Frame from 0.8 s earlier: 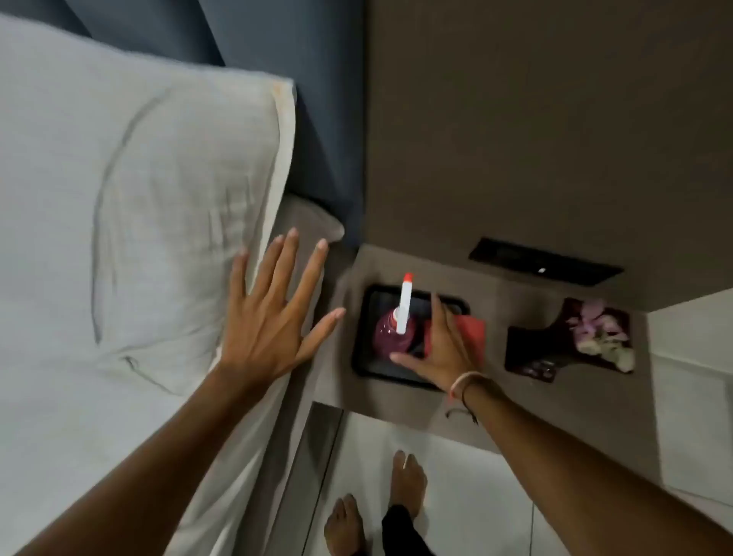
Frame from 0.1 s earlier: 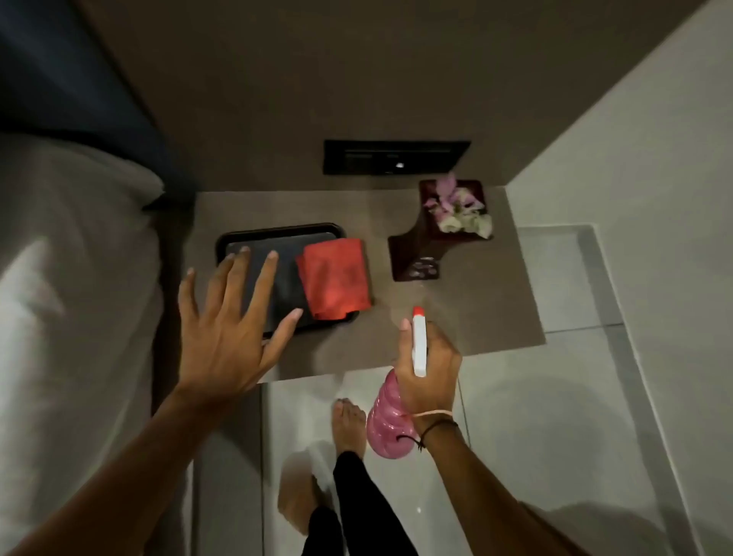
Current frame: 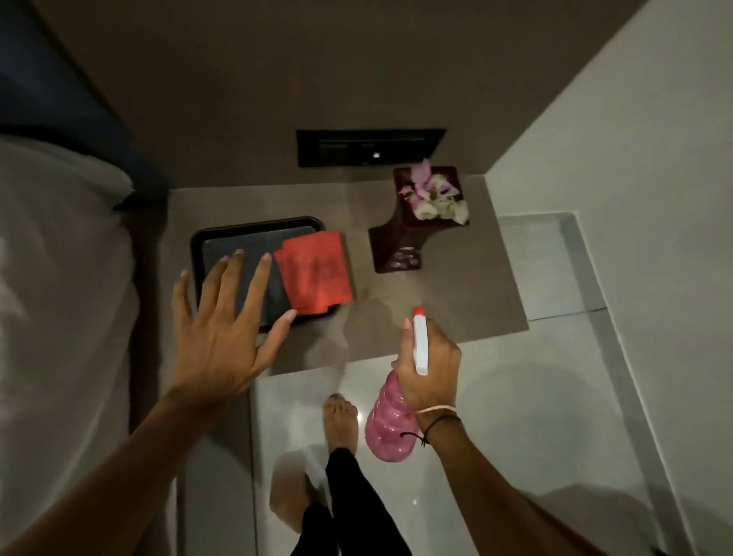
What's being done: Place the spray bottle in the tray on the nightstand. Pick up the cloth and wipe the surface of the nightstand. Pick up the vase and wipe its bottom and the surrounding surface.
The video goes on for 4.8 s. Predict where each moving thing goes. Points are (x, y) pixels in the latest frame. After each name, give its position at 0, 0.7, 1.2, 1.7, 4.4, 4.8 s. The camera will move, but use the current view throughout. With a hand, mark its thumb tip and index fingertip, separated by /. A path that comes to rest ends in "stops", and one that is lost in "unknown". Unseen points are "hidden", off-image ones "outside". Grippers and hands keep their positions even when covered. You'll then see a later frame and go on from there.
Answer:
pink spray bottle: (397, 404) (270, 312) (222, 278) (232, 282) stops
red cloth: (315, 272) (315, 272) (315, 272) (315, 272) (465, 222) (420, 232)
dark red vase with flowers: (411, 225) (411, 225) (411, 225) (411, 225) (417, 204) (418, 195)
left hand: (286, 312)/(258, 262) (163, 338)/(111, 285) (140, 347)/(87, 306) (220, 324)/(172, 282) (453, 172)/(456, 153) (452, 172)/(454, 154)
right hand: (410, 321)/(408, 338) (233, 248)/(253, 254) (167, 244)/(202, 224) (326, 272)/(348, 246) (435, 246)/(468, 228) (386, 266)/(421, 225)

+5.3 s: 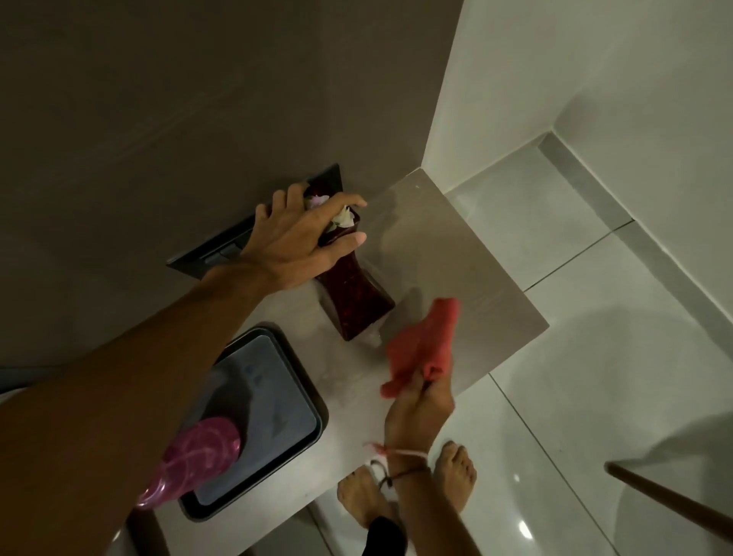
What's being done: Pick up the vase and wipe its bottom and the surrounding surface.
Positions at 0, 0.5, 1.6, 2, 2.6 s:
red cloth: (421, 346) (383, 347) (380, 324) (349, 363) (401, 402)
left hand: (363, 235)/(362, 199) (362, 235)/(363, 195) (365, 242)/(367, 193) (367, 245)/(368, 193) (403, 303)/(383, 227)
right hand: (426, 371)/(414, 348) (373, 391)/(369, 340) (376, 353)/(401, 318) (333, 394)/(340, 344) (415, 399)/(408, 363)

